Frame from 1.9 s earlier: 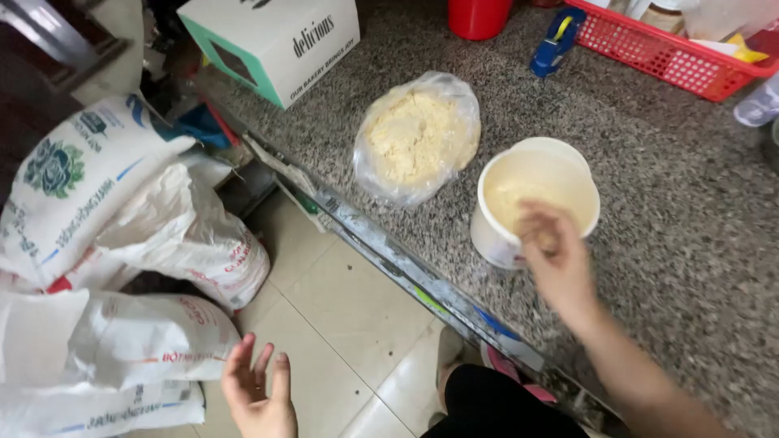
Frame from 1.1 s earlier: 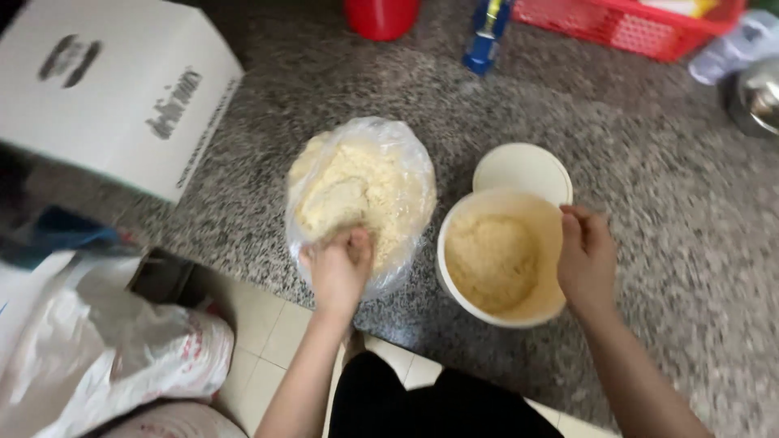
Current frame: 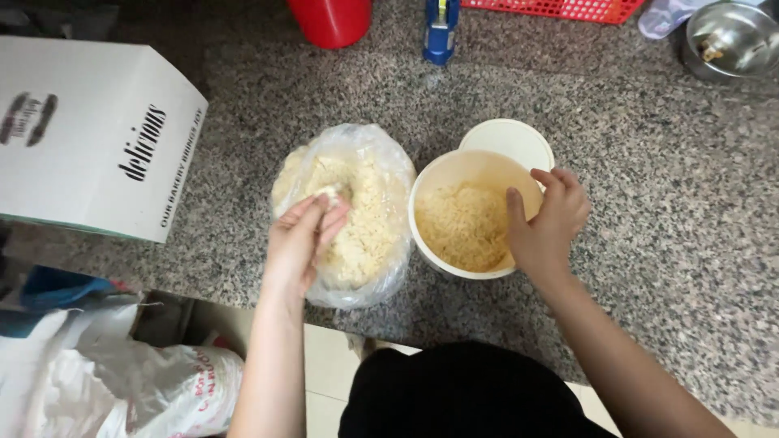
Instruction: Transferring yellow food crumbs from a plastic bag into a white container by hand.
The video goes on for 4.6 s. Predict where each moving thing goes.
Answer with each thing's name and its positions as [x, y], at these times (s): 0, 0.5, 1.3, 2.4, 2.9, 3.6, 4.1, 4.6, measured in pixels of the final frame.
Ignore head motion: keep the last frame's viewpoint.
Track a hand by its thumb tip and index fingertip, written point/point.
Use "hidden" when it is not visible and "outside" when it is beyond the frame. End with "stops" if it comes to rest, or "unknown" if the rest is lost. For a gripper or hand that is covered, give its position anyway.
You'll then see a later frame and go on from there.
white plastic container: [473, 214] [415, 243] stops
small clump of pale yellow food: [329, 197] [404, 199] [399, 202] [397, 200] [400, 202] [396, 214] stops
left hand: [323, 199]/[327, 196] [397, 203]/[403, 199] [398, 202]/[401, 194] [396, 203]/[398, 192] [397, 209]/[394, 197] [397, 223]/[390, 209] [395, 224]/[384, 207] [393, 224]/[381, 205]
right hand: [508, 190]/[532, 174] [420, 196]/[416, 194] [421, 197]/[423, 197] [409, 207]/[408, 200] [409, 211]/[414, 205] [415, 215]/[414, 212] [409, 222]/[411, 215] [409, 222]/[407, 214]

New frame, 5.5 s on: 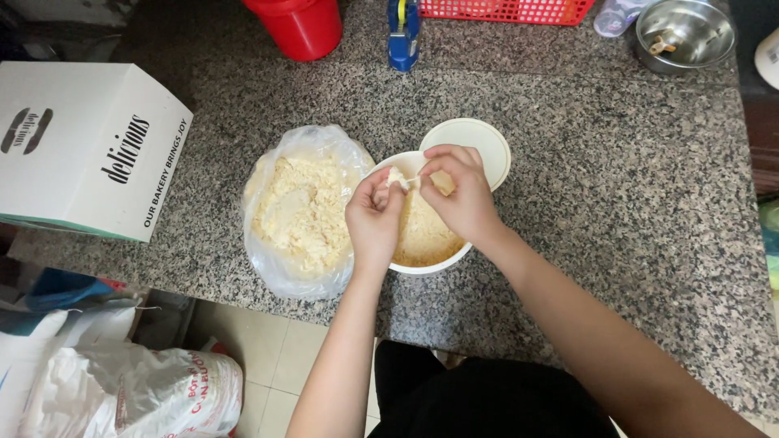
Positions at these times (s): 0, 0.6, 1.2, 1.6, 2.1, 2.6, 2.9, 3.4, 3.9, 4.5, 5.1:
left hand: [396, 189]/[389, 171] [388, 187]/[380, 171] [396, 190]/[388, 172] [397, 191]/[390, 173] [398, 191]/[390, 174] [397, 191]/[389, 174] [397, 191]/[389, 174] [392, 191]/[384, 173] [392, 192]/[382, 170] [385, 190]/[375, 165] [407, 191]/[404, 186]
right hand: [424, 184]/[422, 178] [448, 168]/[444, 165] [417, 191]/[418, 185] [414, 195]/[414, 185] [416, 194]/[416, 186] [416, 193]/[416, 185] [422, 192]/[419, 176] [426, 182]/[426, 176] [415, 195]/[409, 186] [416, 187]/[415, 181] [410, 187]/[410, 184]

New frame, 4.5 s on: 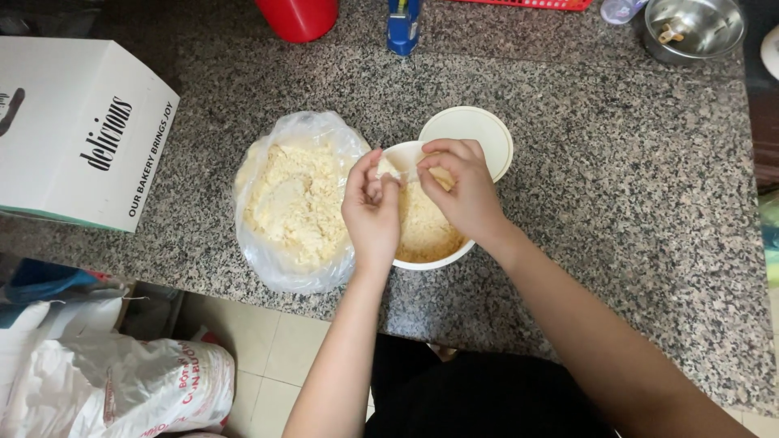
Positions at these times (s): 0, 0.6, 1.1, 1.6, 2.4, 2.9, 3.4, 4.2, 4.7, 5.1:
left hand: [388, 179]/[379, 153] [411, 181]/[409, 176] [409, 182]/[408, 182] [408, 182]/[407, 177] [401, 183]/[382, 159] [401, 182]/[384, 158] [403, 184]/[387, 159] [402, 183]/[388, 160] [398, 182]/[404, 167] [411, 179]/[410, 172]
right hand: [421, 176]/[420, 170] [415, 176]/[415, 173] [419, 174]/[418, 170] [432, 164]/[430, 159] [427, 173]/[428, 167] [425, 178]/[425, 170] [426, 176]/[427, 170] [419, 186]/[418, 175] [428, 167]/[427, 164] [417, 179]/[416, 171]

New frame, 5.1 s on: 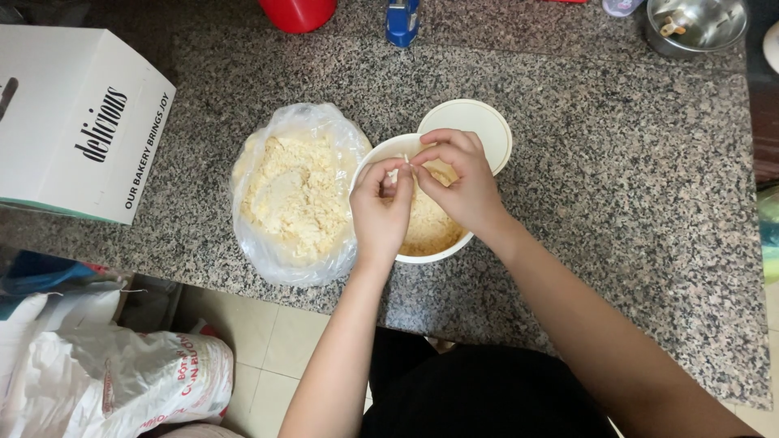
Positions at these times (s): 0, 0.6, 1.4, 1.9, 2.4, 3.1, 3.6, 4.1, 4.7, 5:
left hand: [410, 172]/[409, 165] [413, 174]/[414, 166] [408, 173]/[408, 169] [406, 174]/[407, 157] [405, 175]/[397, 154] [406, 175]/[404, 156] [407, 176]/[404, 155] [403, 174]/[402, 160] stops

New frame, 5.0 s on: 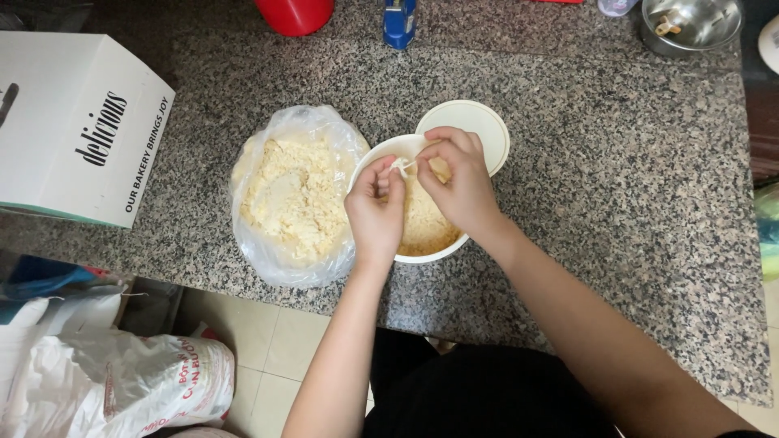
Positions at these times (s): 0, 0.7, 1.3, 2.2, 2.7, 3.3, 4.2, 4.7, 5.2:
small clump of pale yellow food: [400, 165] [402, 165] [398, 171] [396, 183] [378, 164] [387, 182] stops
left hand: [396, 175]/[394, 161] [397, 176]/[397, 162] [405, 174]/[406, 161] [409, 180]/[408, 180] [380, 169]/[379, 164] [405, 178]/[406, 167] [402, 175]/[402, 172] [404, 178]/[403, 177] [407, 175]/[404, 170]
right hand: [420, 166]/[420, 161] [421, 163]/[420, 158] [418, 165]/[414, 158] [428, 155]/[424, 150] [440, 143]/[434, 137] [417, 161]/[413, 157] [411, 172]/[411, 164] stops

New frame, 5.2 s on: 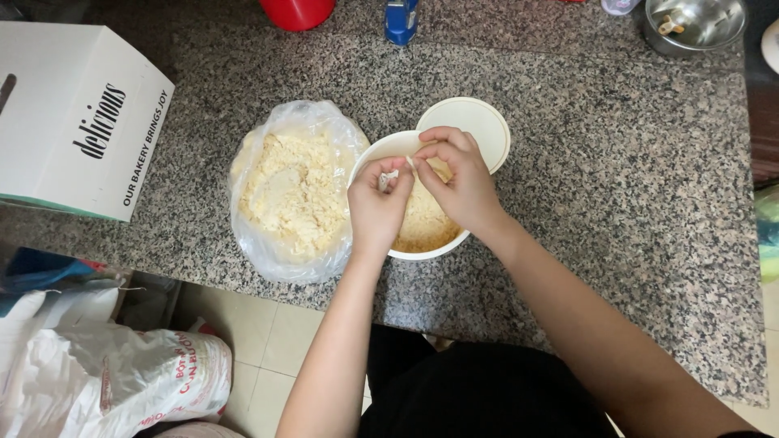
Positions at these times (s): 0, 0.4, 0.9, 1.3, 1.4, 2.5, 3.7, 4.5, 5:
left hand: [408, 171]/[405, 167] [410, 173]/[407, 171] [396, 172]/[395, 170] [394, 163]/[394, 155] [382, 158]/[395, 156] [406, 173]/[408, 161] [403, 173]/[391, 150] [401, 176]/[385, 149] [375, 168]/[380, 144]
right hand: [416, 165]/[417, 162] [414, 167]/[414, 162] [426, 156]/[427, 150] [421, 164]/[415, 157] [420, 166]/[415, 164] [421, 170]/[422, 166] [414, 174]/[416, 166] [419, 168]/[419, 162] [407, 177]/[402, 158]

